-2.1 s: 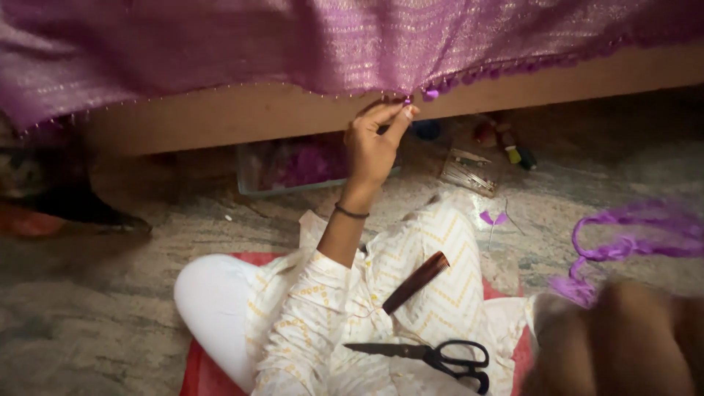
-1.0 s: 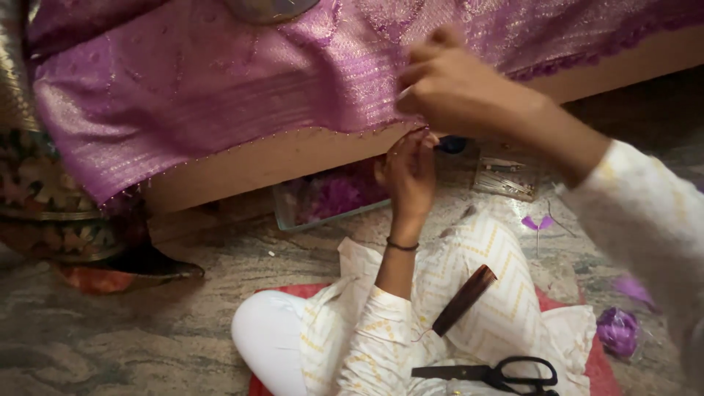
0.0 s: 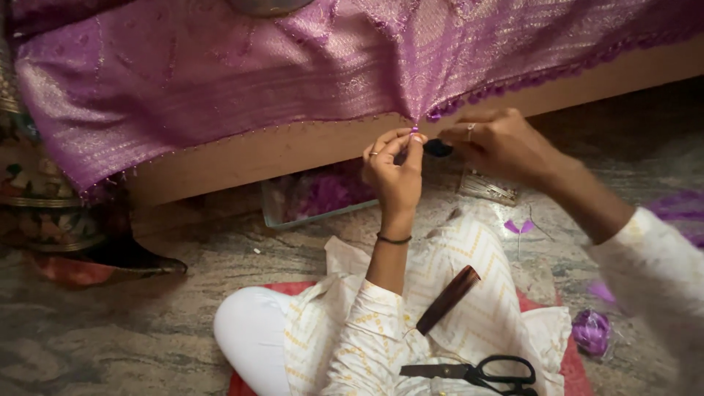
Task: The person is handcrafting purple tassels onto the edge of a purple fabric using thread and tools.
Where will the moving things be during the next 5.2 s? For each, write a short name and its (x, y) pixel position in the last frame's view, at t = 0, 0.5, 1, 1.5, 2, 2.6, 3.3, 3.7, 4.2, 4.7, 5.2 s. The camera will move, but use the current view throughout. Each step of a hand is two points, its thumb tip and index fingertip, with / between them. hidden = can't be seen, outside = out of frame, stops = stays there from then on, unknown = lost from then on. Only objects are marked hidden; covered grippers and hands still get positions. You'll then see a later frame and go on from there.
left hand: (415, 138)/(419, 138) (411, 142)/(407, 136) (413, 138)/(419, 138) (414, 137)/(412, 134) (407, 134)/(409, 133) (410, 133)/(415, 135) (416, 123)/(414, 131) (417, 126)/(414, 135) (418, 128)/(413, 138) (424, 134)/(419, 135) (418, 131)/(420, 121)
right hand: (450, 141)/(439, 136) (392, 124)/(392, 118) (436, 141)/(431, 131) (433, 135)/(414, 126) (392, 115)/(388, 109) (429, 140)/(422, 129) (429, 126)/(430, 115) (430, 123)/(435, 111) (427, 114)/(425, 122) (429, 121)/(426, 122) (441, 118)/(433, 122)

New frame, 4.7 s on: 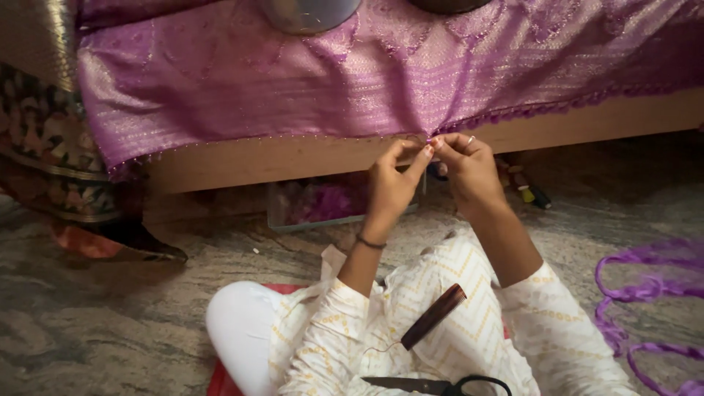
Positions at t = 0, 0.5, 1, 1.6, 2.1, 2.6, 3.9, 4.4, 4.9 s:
purple thread tassel: (429, 144) (432, 147) (441, 145) (445, 146) (438, 146) (449, 137) (443, 135) (447, 137) (464, 149)
left hand: (430, 153)/(426, 153) (424, 149)/(427, 139) (438, 145)/(438, 140) (435, 144)/(431, 140) (418, 136)/(416, 138) (445, 143)/(445, 140) (437, 129)/(439, 131) (440, 133)/(438, 134) (451, 133)/(470, 138)
right hand: (437, 142)/(434, 142) (448, 141)/(441, 143) (448, 143)/(450, 140) (444, 151)/(451, 135) (455, 146)/(457, 147) (459, 140)/(457, 138) (446, 140)/(448, 131) (458, 141)/(461, 135) (478, 126)/(479, 121)

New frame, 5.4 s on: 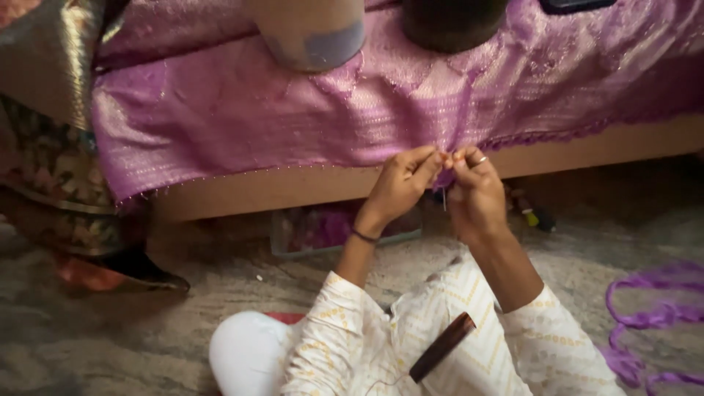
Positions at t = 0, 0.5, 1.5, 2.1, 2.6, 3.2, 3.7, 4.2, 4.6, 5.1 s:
black-handled scissors: hidden hidden outside outside (484, 317) (489, 260) (491, 258) (511, 263) (527, 245) (538, 209)
purple thread tassel: (444, 176) (430, 174) (422, 182) (410, 169) (416, 169) (417, 176) (416, 175) (419, 166) (413, 164) (414, 175)
thin metal pin: (444, 200) hidden hidden hidden hidden hidden hidden hidden hidden (417, 194)
left hand: (442, 155)/(447, 165) (418, 169)/(417, 170) (414, 179)/(417, 182) (398, 170)/(400, 173) (402, 172)/(406, 171) (406, 181)/(408, 182) (407, 181)/(408, 183) (405, 176)/(408, 178) (412, 191)/(408, 174) (406, 202)/(411, 201)
right hand: (457, 157)/(461, 154) (443, 180)/(446, 180) outside outside (485, 357)/(498, 372) (502, 288)/(511, 309) (491, 283)/(504, 304) (506, 293)/(521, 311) (522, 276)/(534, 283) (583, 242)/(582, 219)

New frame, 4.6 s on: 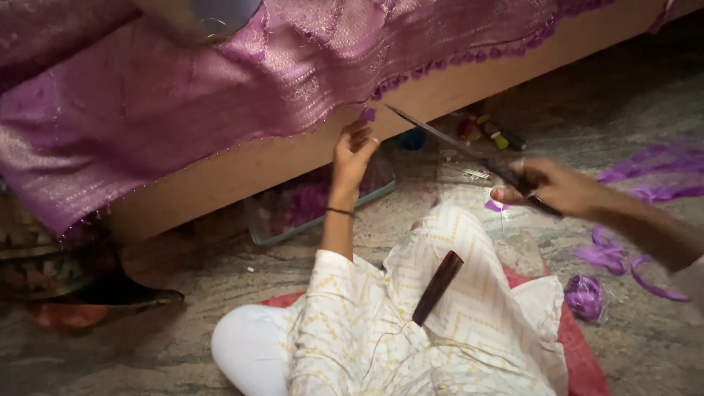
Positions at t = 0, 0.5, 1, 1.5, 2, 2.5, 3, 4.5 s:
black-handled scissors: (484, 163) (490, 123) (480, 126) (476, 122) (471, 105) (488, 245) (471, 331) (460, 341)
brown comb: (438, 288) (438, 288) (438, 288) (438, 288) (438, 288) (438, 288) (438, 288) (422, 230)
purple thread tassel: (367, 113) (370, 124) (369, 123) (371, 127) (366, 131) (381, 114) hidden (365, 124)
thin metal pin: hidden (369, 144) (365, 142) (370, 145) (365, 148) (392, 197) hidden hidden
left hand: (373, 141)/(365, 124) (369, 154)/(374, 152) (364, 151)/(370, 153) (369, 154)/(373, 156) (363, 157)/(366, 158) (381, 205)/(381, 201) (402, 242)/(400, 244) (352, 105)/(366, 105)
right hand: (498, 195)/(513, 199) (551, 143)/(546, 120) (541, 154)/(530, 120) (531, 136)/(529, 111) (533, 109)/(516, 90) (523, 258)/(517, 249) (481, 307)/(478, 302) (444, 224)/(431, 220)

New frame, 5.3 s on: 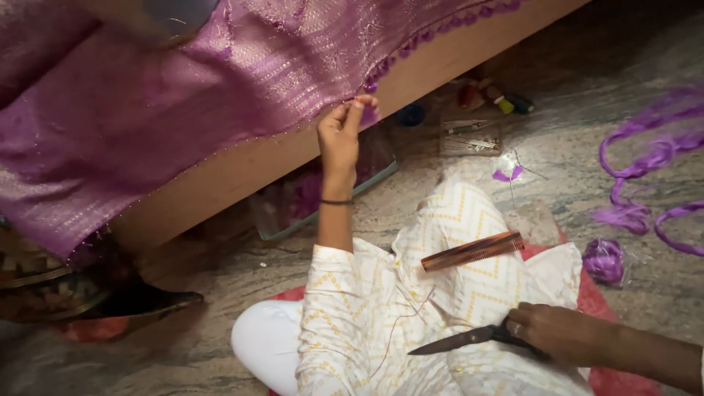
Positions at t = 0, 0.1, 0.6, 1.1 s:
black-handled scissors: (493, 332) (494, 331) (519, 144) (453, 106)
left hand: (358, 102)/(370, 99) (360, 107)/(371, 105) (366, 122)/(380, 118) (366, 126)/(378, 122)
right hand: (530, 345)/(517, 333) (540, 344)/(521, 328) (545, 197)/(542, 155) (487, 152)/(488, 95)

